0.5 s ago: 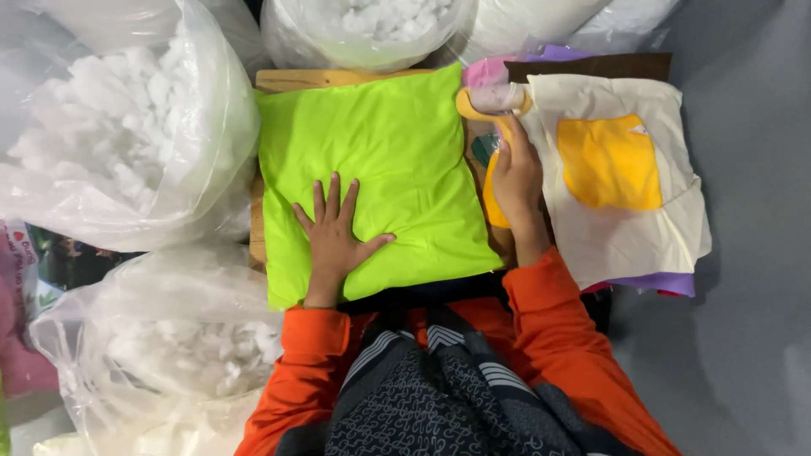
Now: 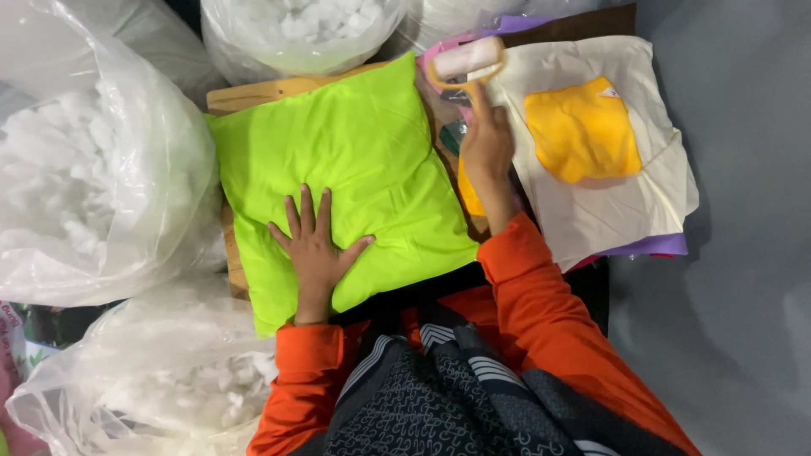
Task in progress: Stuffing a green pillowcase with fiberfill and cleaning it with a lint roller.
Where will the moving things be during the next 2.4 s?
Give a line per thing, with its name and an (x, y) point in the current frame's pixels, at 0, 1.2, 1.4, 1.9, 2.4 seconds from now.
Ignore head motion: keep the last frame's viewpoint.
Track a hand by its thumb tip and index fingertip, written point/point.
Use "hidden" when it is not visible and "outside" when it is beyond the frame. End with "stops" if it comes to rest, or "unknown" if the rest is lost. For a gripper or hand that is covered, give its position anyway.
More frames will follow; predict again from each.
yellow-handled lint roller: (470, 73) (561, 99) (569, 99) (560, 108) (558, 124)
clear plastic zip bag: hidden (477, 103) (497, 98) (372, 160) (358, 225)
stack of cream, yellow and brown fabric covers: (585, 142) (594, 129) (598, 131) (591, 140) (579, 157)
left hand: (375, 238)/(329, 191) (500, 133)/(495, 138) (516, 123)/(513, 127) (301, 151)/(296, 157) (325, 242)/(281, 229)
right hand: (473, 113)/(479, 84) (518, 152)/(531, 135) (529, 148)/(542, 130) (512, 162)/(531, 137) (461, 229)/(462, 196)

